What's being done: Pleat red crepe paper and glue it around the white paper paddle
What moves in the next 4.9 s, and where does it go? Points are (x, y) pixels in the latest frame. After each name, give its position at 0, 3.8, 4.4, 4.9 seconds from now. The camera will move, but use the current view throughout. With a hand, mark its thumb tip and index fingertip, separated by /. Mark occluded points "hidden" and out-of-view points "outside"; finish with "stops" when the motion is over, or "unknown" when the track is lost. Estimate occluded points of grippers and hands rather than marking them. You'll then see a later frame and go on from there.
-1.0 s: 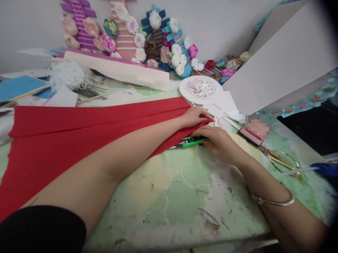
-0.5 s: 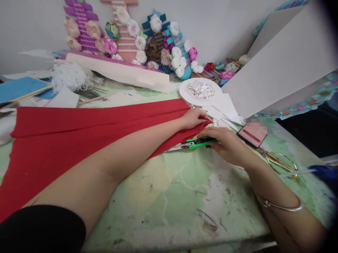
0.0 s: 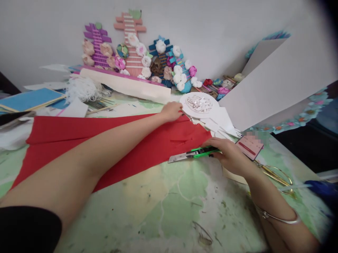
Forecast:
red crepe paper sheet: (117, 148) (116, 140) (122, 143) (122, 144)
green utility knife: (198, 153) (206, 147) (194, 147) (187, 146)
left hand: (183, 114)/(183, 110) (165, 195)/(182, 181) (173, 131)/(173, 132) (173, 135)/(173, 134)
right hand: (213, 154)/(200, 150) (221, 152)/(209, 147) (207, 150)/(196, 145) (200, 148)/(188, 142)

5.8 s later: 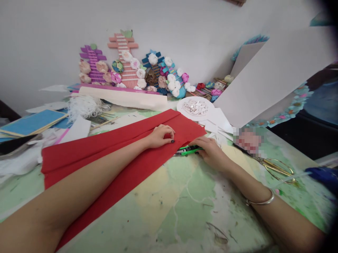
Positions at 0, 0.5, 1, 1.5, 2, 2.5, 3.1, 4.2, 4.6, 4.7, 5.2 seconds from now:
green utility knife: (189, 150) (189, 150) (193, 150) (193, 149) (188, 151) (191, 150) (186, 150) (186, 152) (188, 153) (190, 153) (183, 155)

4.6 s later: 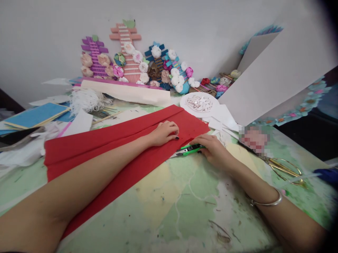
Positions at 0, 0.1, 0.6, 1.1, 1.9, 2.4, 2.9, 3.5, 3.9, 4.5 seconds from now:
green utility knife: (191, 150) (193, 150) (186, 152) (190, 151) (189, 151) (182, 155) (186, 155) (186, 156) (179, 157) (184, 154)
right hand: (204, 149)/(190, 146) (204, 149)/(192, 146) (200, 151)/(186, 147) (203, 150)/(189, 147) (202, 150)/(189, 147) (196, 154)/(182, 151) (199, 154)/(185, 151) (200, 155)/(185, 151) (194, 155)/(180, 153) (197, 153)/(183, 150)

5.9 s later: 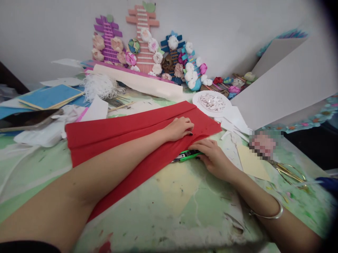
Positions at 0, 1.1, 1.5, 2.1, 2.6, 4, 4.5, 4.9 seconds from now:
green utility knife: (189, 155) (188, 157) (194, 156) (187, 158) (194, 157) (188, 154) (181, 160) (188, 158)
right hand: (203, 155)/(189, 150) (202, 156)/(188, 153) (209, 156)/(194, 152) (201, 156)/(187, 154) (208, 157)/(194, 152) (201, 153)/(188, 150) (194, 158)/(180, 155) (202, 157)/(187, 154)

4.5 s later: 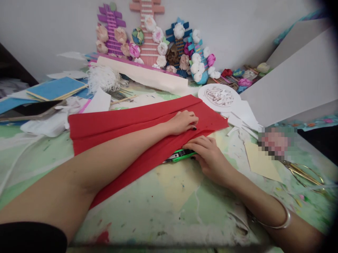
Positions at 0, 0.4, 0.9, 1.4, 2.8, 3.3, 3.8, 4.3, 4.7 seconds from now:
green utility knife: (183, 155) (190, 153) (186, 155) (190, 155) (182, 159) (180, 161) (187, 160) stops
left hand: (195, 127)/(193, 127) (195, 127)/(194, 127) (195, 128)/(193, 127) (195, 128)/(193, 127) (196, 127)/(193, 127) (195, 127)/(193, 127) (195, 127)/(193, 127) (175, 110)/(166, 102) (171, 107)/(165, 107)
right hand: (197, 153)/(183, 150) (206, 153)/(190, 149) (201, 154)/(186, 151) (208, 155)/(191, 151) (196, 157)/(181, 155) (195, 159)/(180, 156) (204, 158)/(187, 154) (207, 162)/(187, 155) (206, 162)/(186, 155)

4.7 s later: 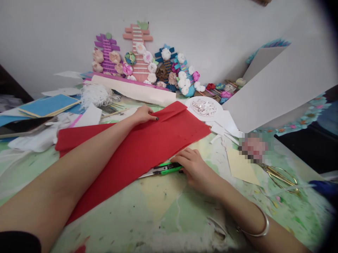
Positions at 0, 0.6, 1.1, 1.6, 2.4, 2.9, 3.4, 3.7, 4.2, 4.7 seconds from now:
red crepe paper sheet: (137, 146) (142, 138) stops
green utility knife: (170, 168) (181, 155) (180, 154) (180, 152) (172, 154) (171, 155) (176, 154) (174, 154) (173, 155) (172, 156)
left hand: (159, 119)/(153, 119) (158, 105)/(156, 103) (156, 149)/(157, 138) (151, 146)/(157, 140) (152, 152)/(160, 149) stops
right hand: (188, 169)/(169, 163) (195, 156)/(182, 152) (192, 155)/(180, 150) (186, 152)/(177, 148) (180, 153)/(170, 148) (177, 155)/(167, 150) (183, 155)/(173, 150) (180, 155)/(170, 150) (180, 155)/(169, 150) (179, 156)/(167, 152)

